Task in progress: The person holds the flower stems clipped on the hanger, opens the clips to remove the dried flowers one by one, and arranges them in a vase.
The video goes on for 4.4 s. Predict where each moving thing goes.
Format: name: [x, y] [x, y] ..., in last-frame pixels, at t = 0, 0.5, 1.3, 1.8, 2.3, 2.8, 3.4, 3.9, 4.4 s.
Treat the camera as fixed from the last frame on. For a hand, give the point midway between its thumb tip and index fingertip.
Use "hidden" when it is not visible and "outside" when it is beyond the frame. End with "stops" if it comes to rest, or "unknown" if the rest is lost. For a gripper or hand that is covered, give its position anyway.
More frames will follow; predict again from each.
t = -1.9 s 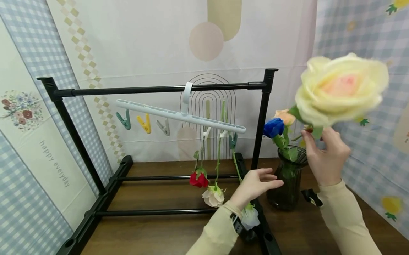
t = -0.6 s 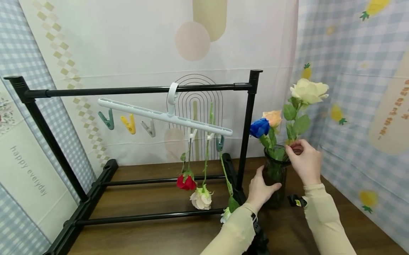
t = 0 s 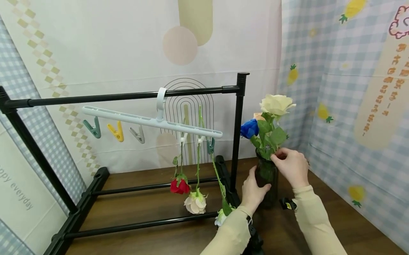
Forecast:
cream-yellow rose: [277, 106] [268, 109] [275, 126] stops
red rose: [180, 186] [180, 186] [180, 186] [180, 186] [180, 186] [180, 185] [185, 190] [187, 193] [185, 197]
left hand: [265, 174] [264, 174] [267, 176] [260, 193] [180, 143] [186, 148] [188, 153] [187, 156] [184, 160]
right hand: [274, 155] [275, 152] [296, 139] [264, 142] [205, 148] [188, 142] [184, 140] [184, 143] [183, 144]

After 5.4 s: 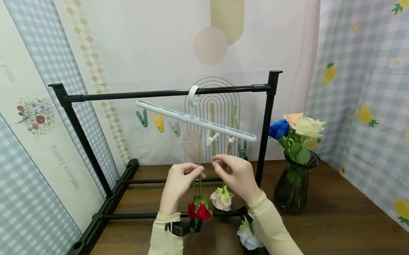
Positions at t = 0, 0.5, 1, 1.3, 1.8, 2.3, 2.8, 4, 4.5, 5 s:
red rose: [199, 210] [208, 215] [230, 226] [241, 230] [266, 196] [318, 132] [338, 114] [324, 125] [313, 133] [317, 136]
left hand: [206, 169] [221, 174] [250, 185] [263, 188] [270, 175] [290, 166] [290, 172] [293, 173] stops
right hand: [215, 161] [220, 170] [247, 180] [261, 182] [295, 160] [316, 149] [317, 143] [307, 154] [302, 159] [312, 156]

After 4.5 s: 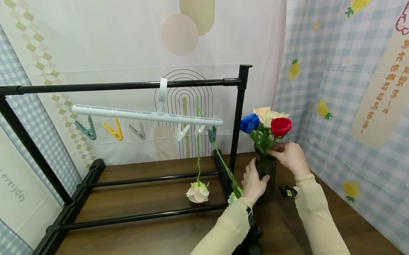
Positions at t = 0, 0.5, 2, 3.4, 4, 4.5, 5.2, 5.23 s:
red rose: [281, 127] [285, 130] [295, 147] stops
large peach rose: [197, 192] [197, 192] [197, 192] [200, 198] [205, 205] [204, 207] [197, 208] [197, 209]
left hand: [263, 165] [263, 165] [205, 147] [202, 148] [202, 152] [199, 153] [194, 154] [194, 154]
right hand: [271, 152] [280, 149] [226, 145] [201, 135] [199, 131] [201, 131] [204, 141] [203, 143]

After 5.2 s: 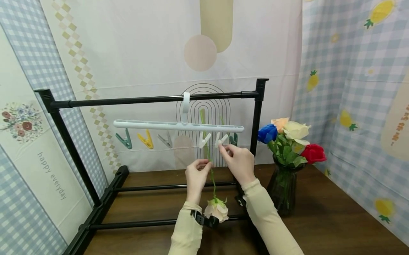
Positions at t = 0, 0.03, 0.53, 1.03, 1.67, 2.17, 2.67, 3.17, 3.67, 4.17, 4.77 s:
large peach rose: [217, 210] [217, 210] [222, 226] [228, 240] [233, 233] [284, 185] [341, 123] [343, 78] [339, 68] [311, 83] [297, 109]
left hand: [213, 161] [212, 161] [213, 168] [215, 178] [218, 179] [220, 176] [243, 175] [267, 167] [276, 165] [280, 168] [283, 172]
right hand: [222, 149] [222, 151] [219, 174] [218, 197] [221, 193] [249, 173] [282, 134] [298, 118] [312, 110] [302, 121] [295, 139]

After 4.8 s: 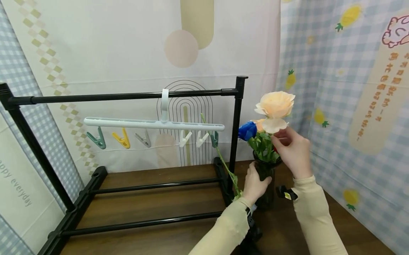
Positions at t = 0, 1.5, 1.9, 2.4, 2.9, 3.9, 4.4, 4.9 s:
large peach rose: [276, 106] [277, 133] stops
pale blue-white rose: [242, 208] [242, 208] [242, 208] [242, 208] [242, 208] [236, 211] [231, 216] [228, 222]
left hand: [264, 168] [261, 168] [261, 162] [231, 160] [218, 155] [227, 162] [223, 161] [215, 165]
right hand: [275, 135] [274, 153] [278, 157] [254, 175] [222, 146] [215, 137] stops

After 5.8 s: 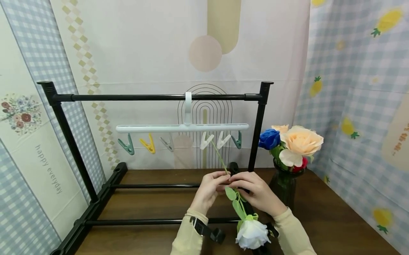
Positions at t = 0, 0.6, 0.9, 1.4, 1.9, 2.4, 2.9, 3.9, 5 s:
pale blue-white rose: [252, 233] [265, 230] [297, 213] [375, 172] [375, 96] [385, 75] [348, 90] [326, 128] [311, 136]
left hand: [231, 175] [235, 177] [235, 184] [245, 188] [269, 184] [276, 182] [280, 183] [278, 186] [278, 186]

